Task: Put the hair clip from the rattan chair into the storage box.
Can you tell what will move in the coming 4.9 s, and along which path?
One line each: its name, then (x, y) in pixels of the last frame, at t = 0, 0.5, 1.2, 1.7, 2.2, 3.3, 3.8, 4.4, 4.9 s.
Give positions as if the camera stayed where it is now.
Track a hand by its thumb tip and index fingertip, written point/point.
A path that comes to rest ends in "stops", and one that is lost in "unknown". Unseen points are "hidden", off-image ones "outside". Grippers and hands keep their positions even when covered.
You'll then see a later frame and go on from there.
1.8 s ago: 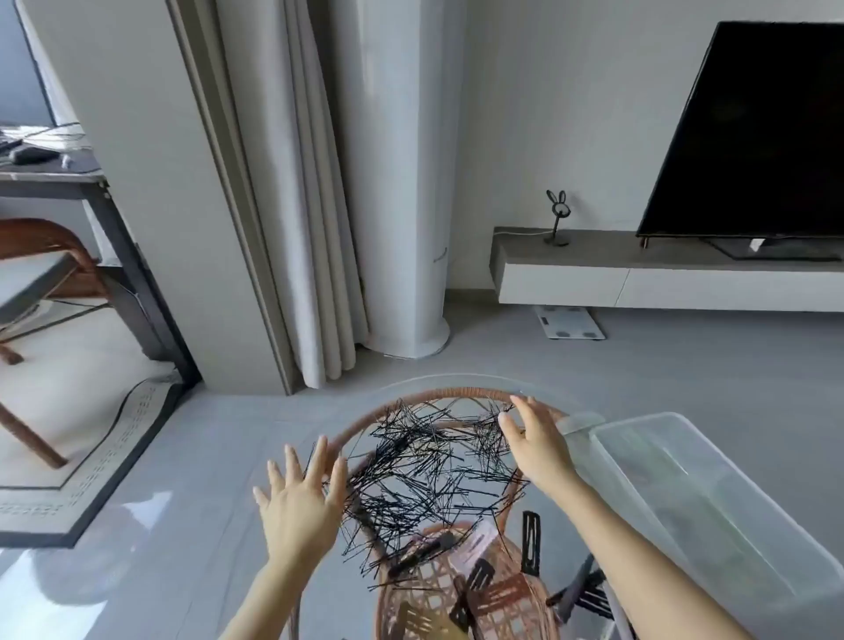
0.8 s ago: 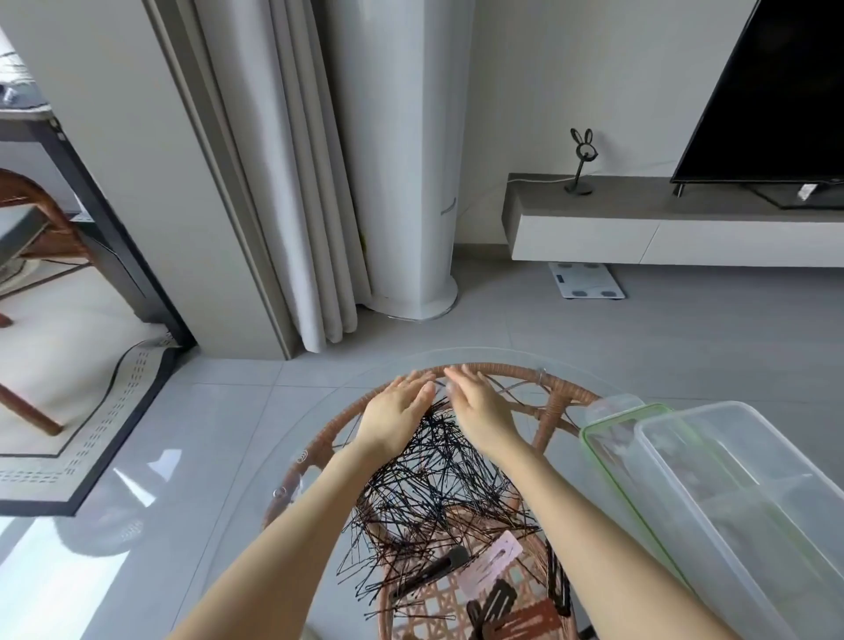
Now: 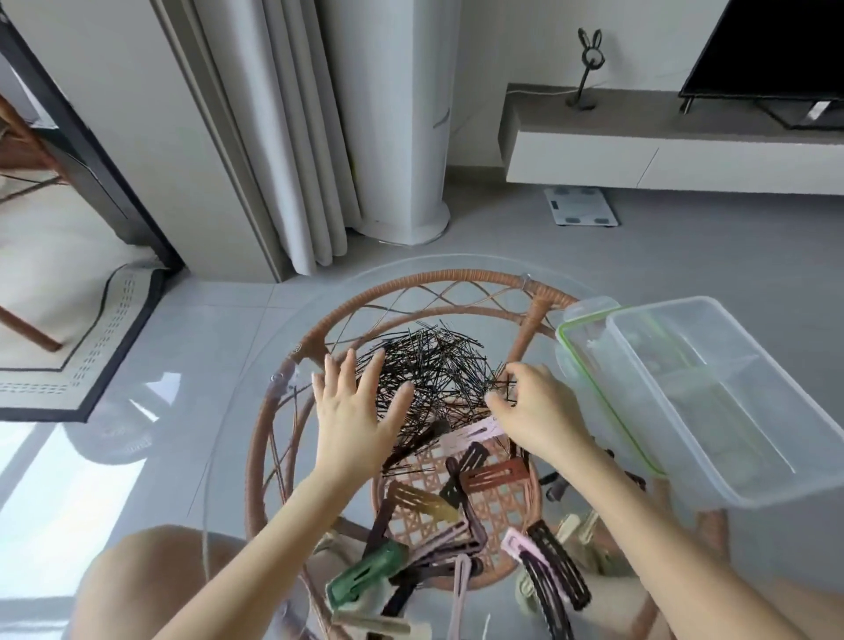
green hair clip: (367, 574) (367, 574) (367, 574) (367, 574) hidden (426, 520) (497, 459) (617, 357) hidden
reddish-brown hair clip: (493, 475) (493, 475) (493, 475) (493, 475) (466, 451) (444, 459) (444, 459) hidden hidden
black rectangular hair clip: (522, 439) (522, 439) (500, 443) (493, 423) stops
bunch of pink and black hair clips: (547, 570) (547, 570) (547, 570) (547, 570) (508, 505) (519, 508) (533, 481) (648, 390) (648, 390)
left hand: (411, 380)/(380, 343) (416, 425)/(406, 374) (479, 506)/(458, 439) outside/(516, 595) (479, 554)/(470, 461) (438, 543)/(429, 451) (430, 493)/(424, 483) (616, 339)/(605, 369) (647, 374)/(629, 375)
right hand: (489, 384)/(504, 367) (556, 408)/(557, 376) (487, 521)/(492, 459) outside/(573, 556) (468, 547)/(480, 441) (502, 559)/(524, 448) (539, 498)/(532, 472) (695, 372)/(689, 376) (735, 385)/(720, 369)

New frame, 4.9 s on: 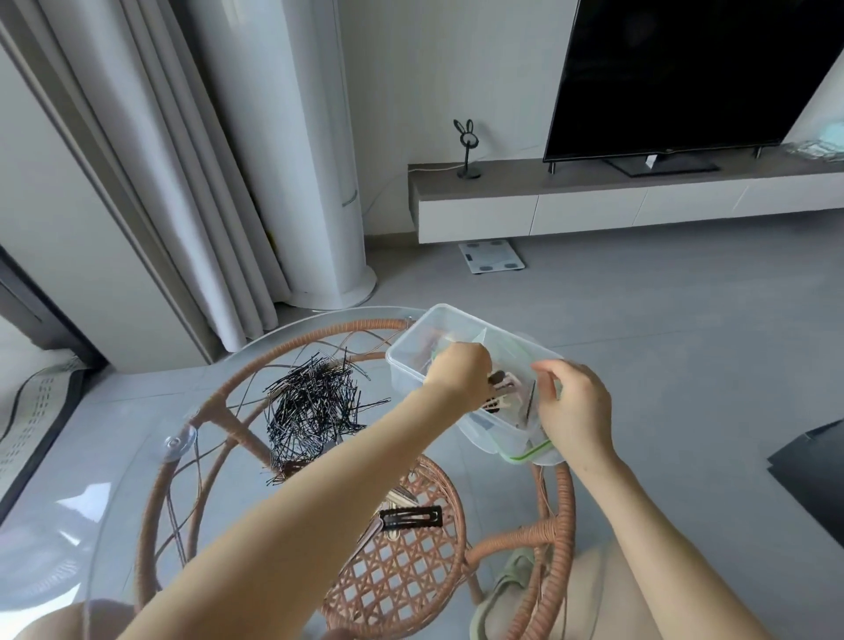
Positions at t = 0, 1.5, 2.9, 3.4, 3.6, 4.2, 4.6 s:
reddish-brown hair clip: hidden hidden (304, 461) (314, 463) (322, 467) (319, 483) (314, 497)
mustard yellow hair clip: hidden hidden (301, 502) hidden hidden hidden (325, 430)
long black hair clip: (296, 581) (296, 581) (296, 581) (323, 499) (333, 515) (404, 485) (516, 366)
black rectangular hair clip: (376, 447) (376, 447) (376, 447) (375, 464) (374, 471) (377, 495) (377, 495)
left hand: (488, 380)/(478, 384) (312, 517)/(322, 476) (307, 491)/(303, 452) (334, 555)/(324, 494) (316, 554)/(313, 525) (274, 573)/(289, 562) (305, 417)/(310, 412)
right hand: (548, 376)/(538, 365) (502, 374)/(498, 367) (385, 544)/(389, 458) (363, 503)/(345, 478) (377, 501)/(353, 486) (428, 477)/(430, 471) (525, 375)/(532, 364)

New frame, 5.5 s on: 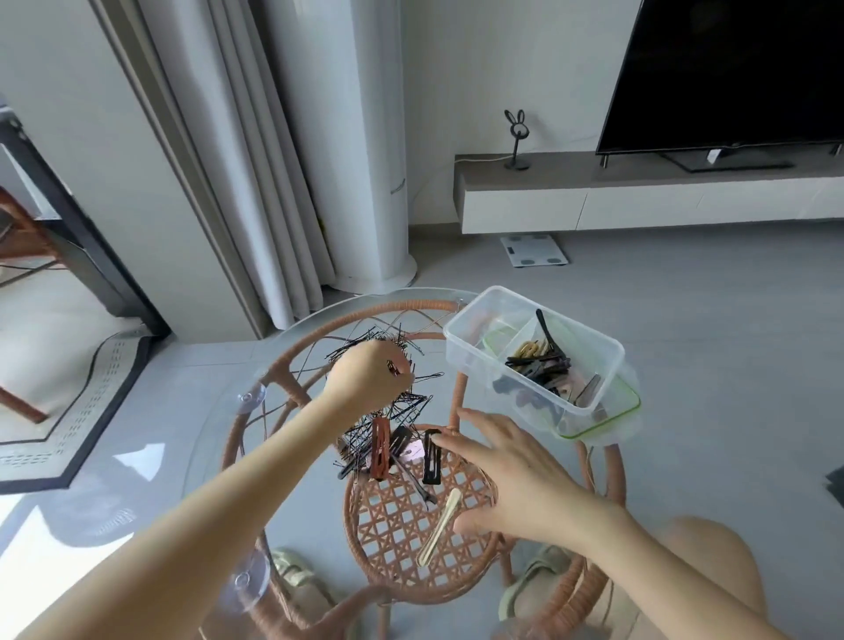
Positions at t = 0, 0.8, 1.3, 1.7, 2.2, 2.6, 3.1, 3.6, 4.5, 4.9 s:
reddish-brown hair clip: (380, 447) (373, 432) (368, 388) (454, 360) (552, 373) (552, 373) (552, 373) (552, 373) hidden hidden
pink rectangular hair clip: (411, 451) (411, 451) (411, 451) (411, 451) (411, 451) (406, 436) (400, 419) (394, 403) (527, 359) (527, 359)
black rectangular hair clip: (433, 457) (427, 494) (453, 479) (523, 395) (575, 391) (575, 391) (575, 391) (575, 391) hidden hidden
left hand: (406, 372)/(409, 370) (369, 432)/(376, 421) (369, 394)/(365, 406) (451, 350)/(451, 343) (440, 373)/(442, 374) (420, 476)/(415, 448) (404, 442)/(418, 459) (392, 386)/(391, 387) (318, 408)/(331, 412) (298, 390)/(309, 393)
right hand: (447, 522)/(431, 431) (427, 513)/(431, 478) (452, 477)/(456, 467) (514, 408)/(528, 428) (456, 478)/(478, 431) (468, 489)/(448, 475) (483, 483)/(477, 468) (512, 433)/(506, 415) (380, 442)/(387, 421) (402, 427)/(392, 437)

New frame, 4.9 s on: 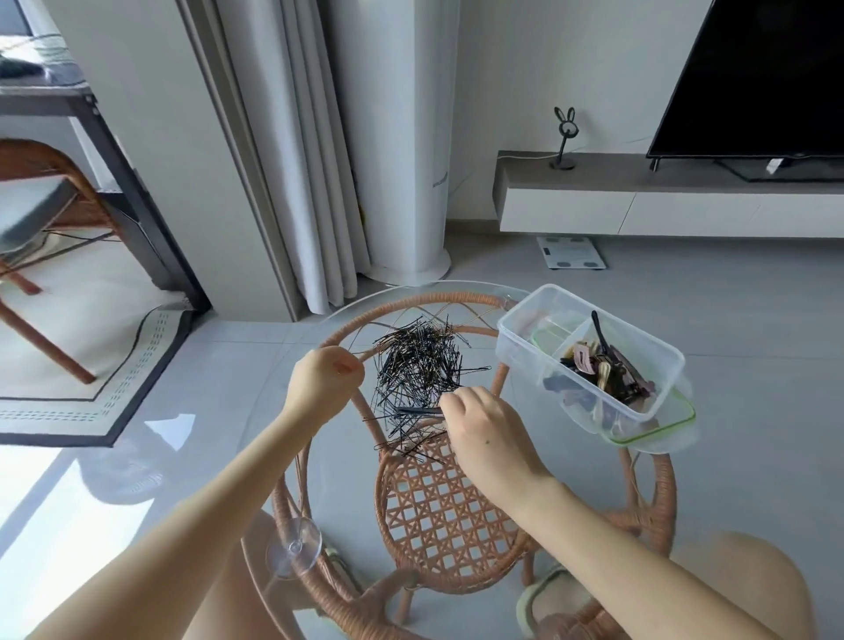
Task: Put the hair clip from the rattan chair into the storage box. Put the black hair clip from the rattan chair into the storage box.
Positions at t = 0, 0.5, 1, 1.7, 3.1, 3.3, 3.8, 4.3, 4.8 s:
pile of black bobby pins: (417, 369) (417, 369) (412, 366) (414, 426) (422, 434) stops
small bunch of black bobby pins: hidden hidden hidden hidden (528, 333) (558, 311) (537, 336) (537, 336) hidden
small bunch of black bobby pins: hidden hidden hidden hidden (396, 371) (394, 360) (430, 314) (558, 298) hidden
left hand: (356, 369)/(366, 372) (388, 332)/(388, 328) (418, 313)/(421, 303) (413, 378)/(430, 379) (390, 368)/(387, 375) (391, 357)/(390, 362) (429, 309)/(423, 316) (533, 290)/(540, 293) (530, 284)/(524, 293)
right hand: (461, 413)/(450, 422) (605, 360)/(612, 350) (435, 336)/(463, 316) (435, 397)/(427, 374) (522, 332)/(537, 352) (551, 312)/(562, 315) (580, 292)/(578, 310) (606, 314)/(603, 342) (585, 336)/(580, 354)

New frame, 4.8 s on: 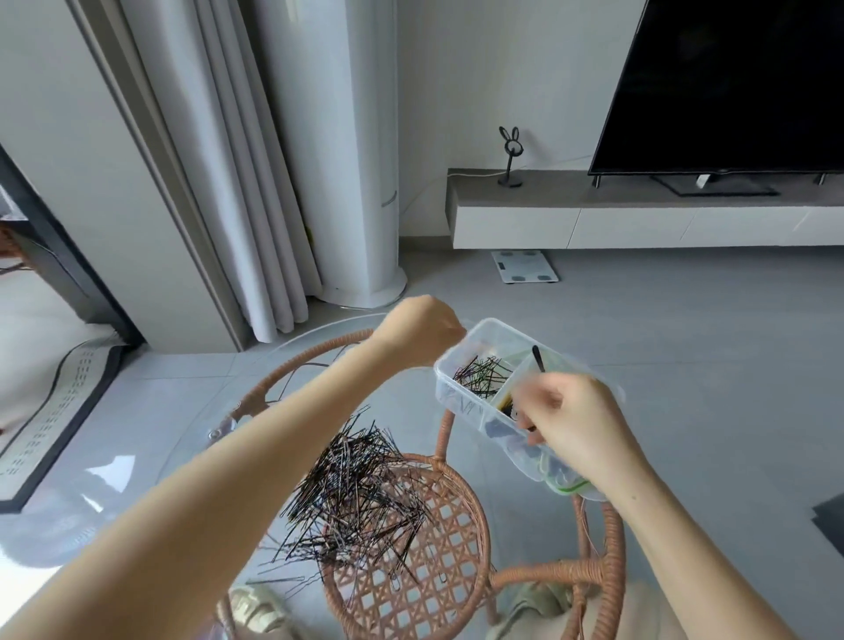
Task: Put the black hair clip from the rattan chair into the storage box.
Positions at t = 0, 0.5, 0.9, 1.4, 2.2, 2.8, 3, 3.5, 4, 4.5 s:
pile of black bobby pins: (353, 499) (351, 503) (347, 481) (354, 497) (354, 497) (354, 497) (354, 497) (354, 497) (329, 519) (366, 546)
small bunch of black bobby pins: hidden hidden hidden (415, 462) (468, 379) hidden hidden hidden hidden hidden
small bunch of black bobby pins: hidden hidden hidden (305, 479) (324, 422) (486, 353) (493, 375) hidden hidden hidden
left hand: (460, 328)/(457, 335) (324, 588)/(333, 454) (322, 514)/(323, 467) (299, 486)/(298, 475) (307, 431)/(307, 417) (451, 352)/(461, 361) (471, 376)/(466, 383) (278, 432)/(287, 426) (321, 429)/(326, 405) (341, 476)/(367, 487)
right hand: (517, 387)/(513, 407) (358, 574)/(384, 454) (378, 504)/(379, 471) (400, 472)/(404, 469) (466, 362)/(475, 360) (557, 350)/(557, 372) (552, 364)/(545, 386) (424, 475)/(427, 440) (335, 456)/(323, 447) (433, 492)/(411, 491)

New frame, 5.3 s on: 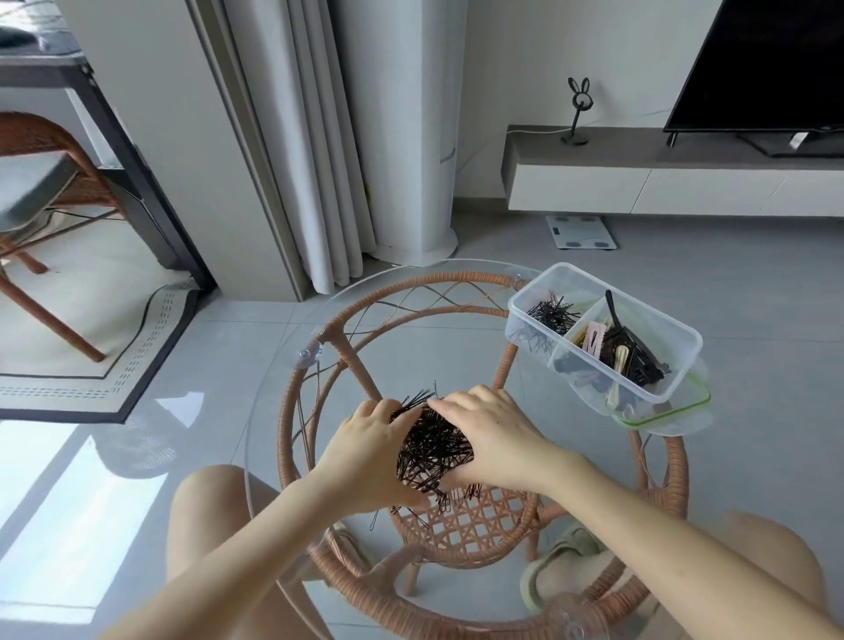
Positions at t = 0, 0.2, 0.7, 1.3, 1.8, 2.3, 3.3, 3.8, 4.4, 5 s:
pile of black bobby pins: (430, 450) (429, 443) (430, 443) (430, 443) (430, 443) (430, 443) (430, 443) (435, 439) (436, 444) (446, 435)
small bunch of black bobby pins: hidden hidden (446, 410) (527, 280) (545, 312) hidden hidden hidden hidden hidden
small bunch of black bobby pins: hidden hidden (401, 430) (402, 395) (442, 340) (559, 252) hidden hidden hidden hidden
left hand: (430, 496)/(426, 397) (430, 473)/(422, 409) (410, 430)/(411, 419) (406, 401)/(406, 396) (442, 342)/(445, 341) (558, 254)/(559, 254) (464, 316)/(462, 316) (415, 392)/(411, 368) (423, 369)/(422, 358) (466, 452)/(444, 396)
right hand: (435, 475)/(427, 390) (435, 444)/(430, 411) (440, 412)/(441, 412) (541, 279)/(542, 274) (555, 294)/(555, 302) (587, 271)/(579, 276) (563, 432)/(561, 396) (462, 400)/(450, 376) (441, 421)/(437, 371) (439, 473)/(448, 388)

